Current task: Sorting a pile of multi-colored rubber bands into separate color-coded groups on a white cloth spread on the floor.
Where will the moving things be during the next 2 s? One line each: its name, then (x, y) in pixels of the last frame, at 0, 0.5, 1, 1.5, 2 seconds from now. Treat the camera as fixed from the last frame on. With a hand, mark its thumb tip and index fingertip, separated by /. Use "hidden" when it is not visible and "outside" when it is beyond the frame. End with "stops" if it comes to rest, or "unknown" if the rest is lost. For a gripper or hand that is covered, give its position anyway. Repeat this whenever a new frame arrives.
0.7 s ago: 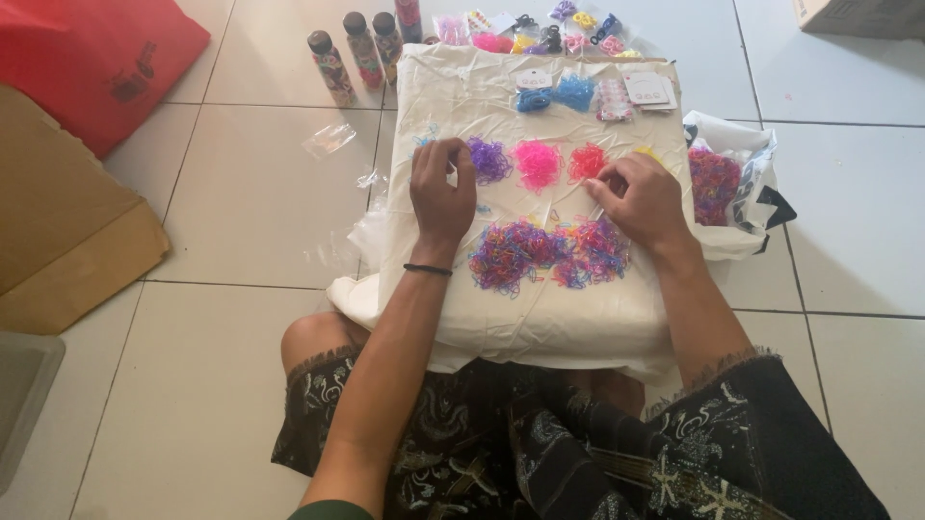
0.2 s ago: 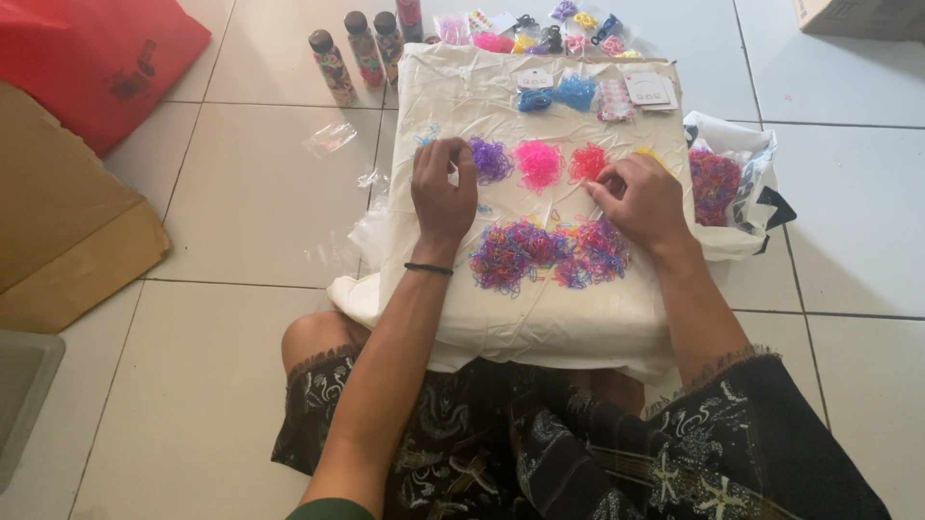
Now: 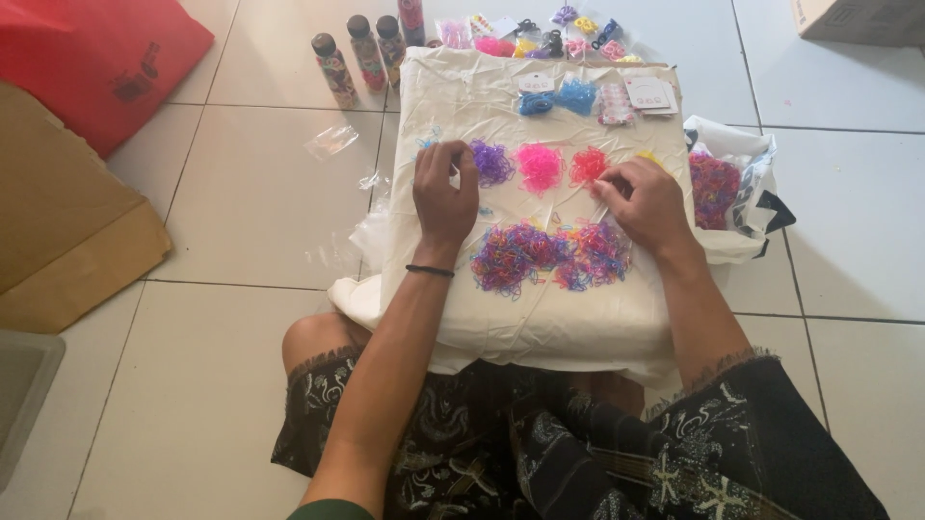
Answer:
right hand: (596, 186)/(602, 184) (660, 163)/(663, 157) (639, 180)/(639, 171) (625, 175)/(632, 170) (609, 166)/(604, 157)

